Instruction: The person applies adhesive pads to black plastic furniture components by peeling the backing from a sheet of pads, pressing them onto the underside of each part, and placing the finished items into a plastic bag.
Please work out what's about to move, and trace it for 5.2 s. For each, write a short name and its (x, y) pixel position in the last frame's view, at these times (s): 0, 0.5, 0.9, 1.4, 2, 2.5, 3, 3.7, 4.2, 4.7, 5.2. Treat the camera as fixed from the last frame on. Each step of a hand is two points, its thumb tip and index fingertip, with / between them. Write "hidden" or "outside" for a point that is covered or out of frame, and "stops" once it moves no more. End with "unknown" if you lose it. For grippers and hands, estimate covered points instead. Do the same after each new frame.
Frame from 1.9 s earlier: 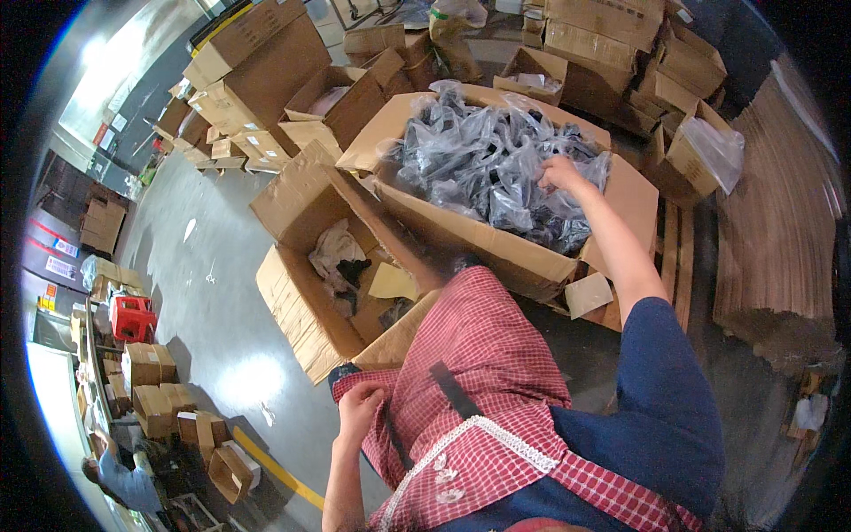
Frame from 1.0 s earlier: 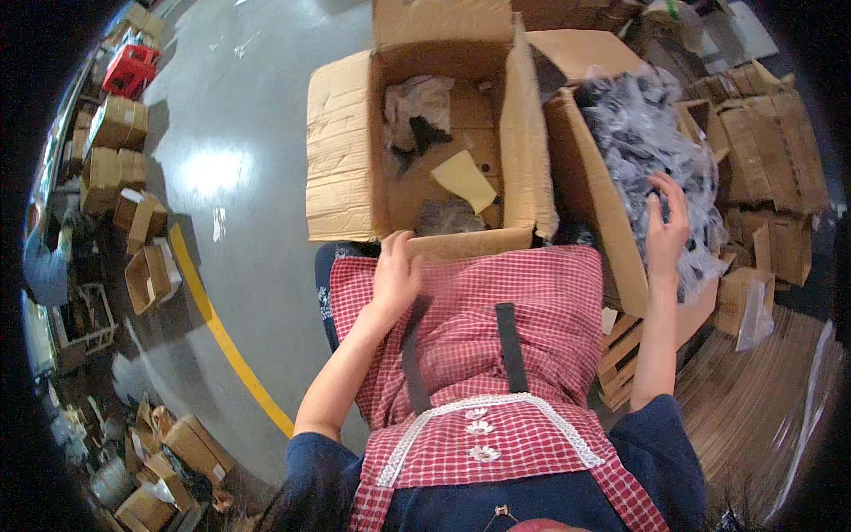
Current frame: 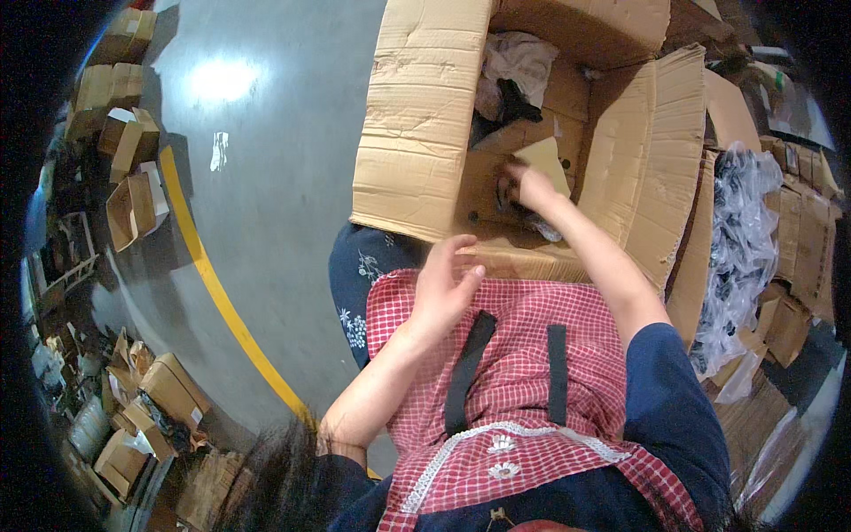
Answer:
bunch of black plastic furniture parts: (512, 194) (516, 175) (516, 168) (525, 158) (529, 146) (537, 130) (568, 267) (522, 296) (532, 279) (540, 279) (498, 235)
clear plastic bag: (511, 189) (526, 166) (556, 97) (482, 119) stops
left hand: (479, 269)/(469, 237) (478, 264)/(476, 247) (473, 254)/(466, 233) (480, 265)/(471, 239) (480, 264)/(472, 236) (472, 256)/(465, 232) (456, 227)/(498, 227) (510, 303)/(523, 269) (507, 272)/(511, 264) (524, 295)/(519, 311) (496, 265)/(492, 281)
right hand: (514, 190)/(510, 181) (532, 142)/(535, 140) (598, 91)/(573, 85) (528, 189)/(520, 159) (541, 167)/(524, 139) (564, 138)/(547, 116) (602, 239)/(604, 221) (549, 290)/(518, 210) (524, 241)/(517, 213) (534, 240)/(523, 207) (526, 166)/(519, 160)

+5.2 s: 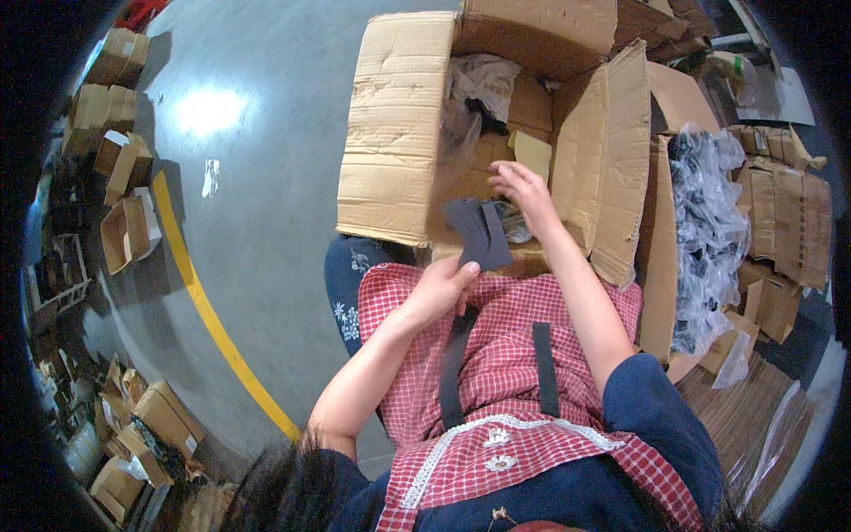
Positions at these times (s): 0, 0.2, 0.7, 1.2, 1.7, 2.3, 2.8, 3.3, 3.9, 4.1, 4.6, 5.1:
bunch of black plastic furniture parts: (477, 233) (451, 218) (405, 206) (541, 307) (552, 331) (558, 373) (570, 383) (569, 371) (568, 361) (574, 362) (576, 363) (573, 371)
yellow-backed sheet of adhesive pads: (532, 154) (537, 157) (563, 224) (641, 457) (635, 484) (646, 518) (647, 521) (634, 524) (617, 530) (612, 519) (597, 515) (596, 519)
left hand: (477, 262)/(475, 278) (462, 250)/(466, 256) (427, 235)/(444, 227) (540, 347)/(557, 331) (558, 366)/(563, 355) (561, 410)/(570, 392) (569, 418)/(576, 406) (570, 412)/(572, 395) (571, 399)/(566, 390) (570, 401)/(564, 392) (567, 406)/(554, 398) (569, 413)/(557, 402)
right hand: (502, 173)/(495, 170) (515, 180)/(522, 175) (569, 237)/(563, 226) (572, 372)/(575, 345) (604, 387)/(604, 375) (603, 407)/(605, 382) (604, 399)/(606, 379) (596, 404)/(607, 390) (591, 419)/(598, 414) (614, 413)/(621, 410) (628, 385)/(637, 382) (603, 404)/(605, 400)

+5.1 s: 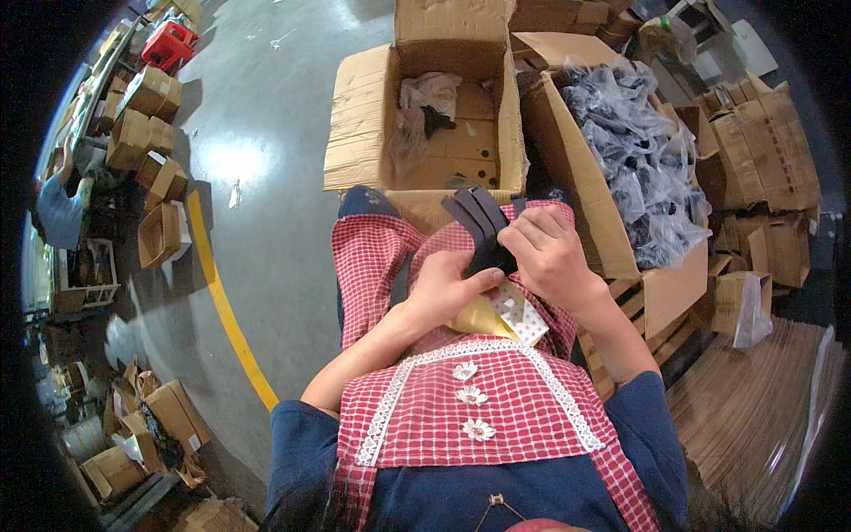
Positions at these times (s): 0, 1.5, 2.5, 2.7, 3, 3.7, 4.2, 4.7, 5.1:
bunch of black plastic furniture parts: (485, 231) (477, 217) (511, 260) (510, 262) (507, 261) (514, 275) (514, 277) (525, 276) (494, 236)
yellow-backed sheet of adhesive pads: (501, 314) (491, 299) (500, 323) (500, 324) (502, 325) (505, 327) (505, 327) (512, 330) (507, 298)
left hand: (496, 277)/(488, 278) (483, 259)/(478, 256) (505, 289)/(496, 294) (504, 290)/(493, 292) (507, 295)/(490, 293) (510, 302)/(498, 297) (511, 301)/(496, 298) (511, 301)/(496, 299) (487, 254)/(491, 265)
right hand: (514, 243)/(510, 232) (521, 266)/(525, 255) (535, 226)/(544, 198) (529, 256)/(531, 246) (518, 257)/(525, 249) (520, 247)/(511, 222) (523, 252)/(514, 234) (539, 209)/(544, 192) (532, 268)/(525, 242)

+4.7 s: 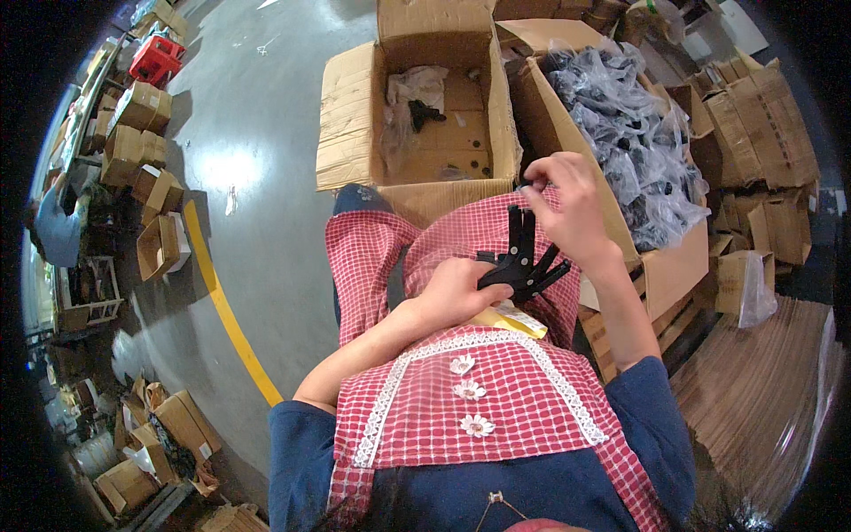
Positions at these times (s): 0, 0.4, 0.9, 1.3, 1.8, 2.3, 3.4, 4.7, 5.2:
bunch of black plastic furniture parts: (520, 263) (486, 224) (378, 178) (462, 193) (490, 232) (486, 258) (496, 234) (475, 227) (495, 260)
yellow-backed sheet of adhesive pads: (508, 319) (501, 289) (457, 121) stops
left hand: (506, 290)/(492, 288) (480, 243)/(485, 254) (398, 210)/(395, 203) (450, 245)/(452, 213) (463, 226)/(485, 216) (465, 235)/(488, 244) (454, 219)/(474, 211) (440, 220)/(450, 208) (466, 235)/(484, 245)
right hand: (529, 194)/(533, 177) (526, 255)/(519, 229) (467, 148)/(476, 139) (443, 194)/(461, 164) (478, 241)/(476, 194) (506, 252)/(497, 206) (536, 216)/(523, 213) (511, 235)/(505, 206) (538, 245)/(511, 226)

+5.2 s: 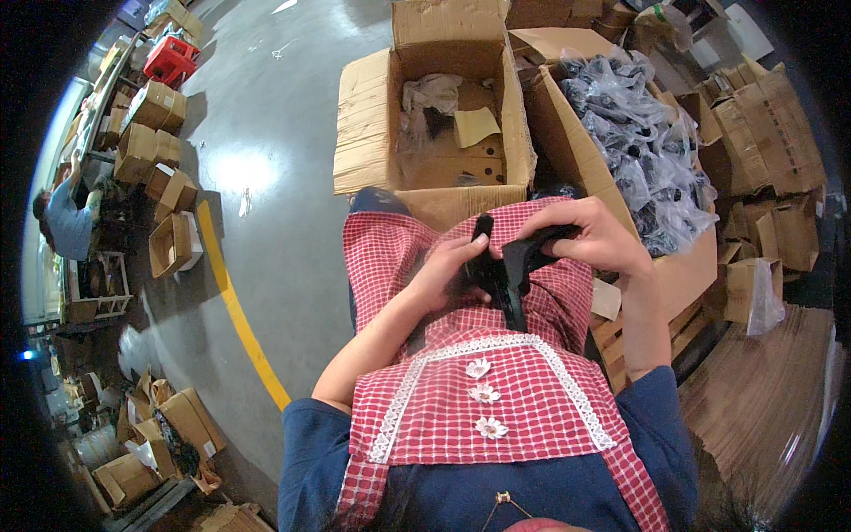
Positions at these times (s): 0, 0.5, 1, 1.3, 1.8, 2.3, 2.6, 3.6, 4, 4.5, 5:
bunch of black plastic furniture parts: (509, 262) (500, 226) (485, 235) (480, 232) (468, 242) (468, 241) (469, 244) (463, 236) (465, 239) (471, 240) (461, 237)
left hand: (481, 238)/(498, 248) (459, 218)/(487, 233) (450, 213)/(475, 216) (450, 212)/(475, 215) (447, 213)/(476, 220) (446, 212)/(476, 226) (447, 211)/(473, 224) (428, 209)/(467, 211) (431, 211)/(467, 217) (440, 223)/(470, 226) (467, 255)/(474, 233)
right hand: (551, 247)/(525, 229) (546, 189)/(537, 184) (541, 219)/(522, 212) (537, 228)/(522, 206) (501, 285)/(484, 258) (480, 303)/(478, 283) (476, 317)/(478, 299) (468, 291)/(462, 278) (471, 291)/(467, 283) (469, 297)/(463, 285) (484, 290)/(456, 264)

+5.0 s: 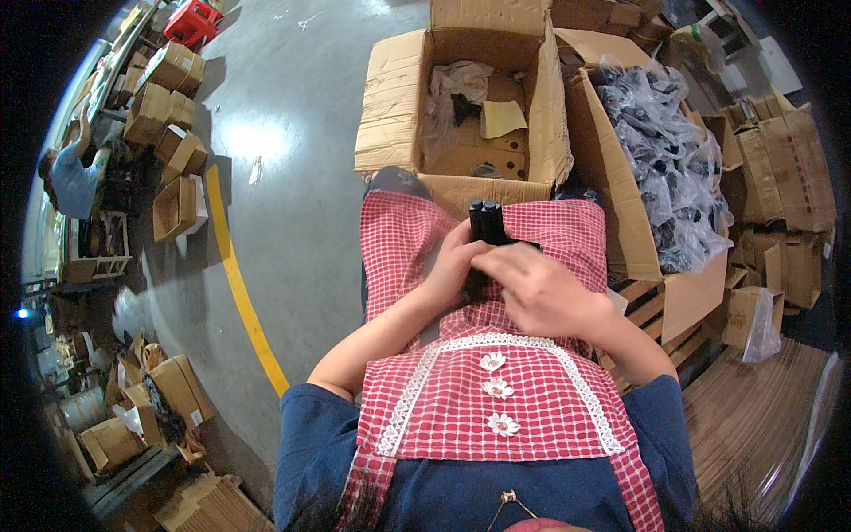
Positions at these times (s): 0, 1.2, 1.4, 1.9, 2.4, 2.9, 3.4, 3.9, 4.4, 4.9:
bunch of black plastic furniture parts: (489, 229) (510, 194) (509, 200) (509, 198) (540, 193) (594, 255) (609, 286) (596, 259) (599, 279) (647, 253)
clear plastic bag: (439, 125) (439, 125) (439, 125) (444, 112) (485, 121) (586, 208) (565, 234) (606, 202) (614, 209) (612, 287)
left hand: (492, 248)/(500, 227) (443, 169)/(438, 164) (439, 156)/(435, 153) (451, 130)/(445, 130) (455, 101)/(461, 111) (545, 186)/(546, 196) (535, 198)/(547, 206) (572, 219)/(579, 199) (587, 226)/(591, 213) (584, 259)/(578, 255)
right hand: (509, 286)/(485, 257) (523, 195)/(518, 184) (526, 199)/(521, 188) (526, 200)/(522, 192) (554, 200)/(547, 181) (611, 261)/(605, 217) (626, 288)/(615, 241) (610, 276)/(611, 257) (616, 289)/(618, 266) (661, 276)/(670, 268)

